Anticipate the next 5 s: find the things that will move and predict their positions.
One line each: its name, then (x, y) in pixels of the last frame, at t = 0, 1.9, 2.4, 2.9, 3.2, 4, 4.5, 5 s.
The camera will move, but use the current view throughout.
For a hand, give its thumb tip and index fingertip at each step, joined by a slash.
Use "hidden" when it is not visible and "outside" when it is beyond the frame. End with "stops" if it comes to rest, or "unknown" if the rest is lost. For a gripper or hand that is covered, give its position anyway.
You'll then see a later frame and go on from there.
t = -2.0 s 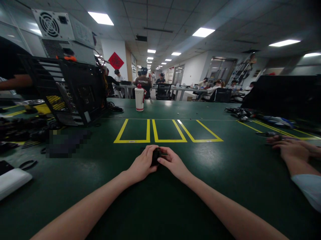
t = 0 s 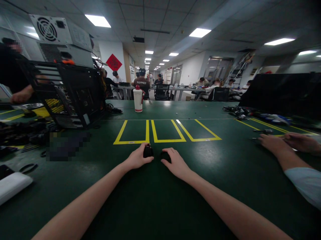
small black cooling fan: hidden hidden hidden (135, 161) (151, 151) (152, 152) (151, 155) (152, 156)
right hand: (163, 161)/(162, 151) (200, 213)/(195, 200) unknown

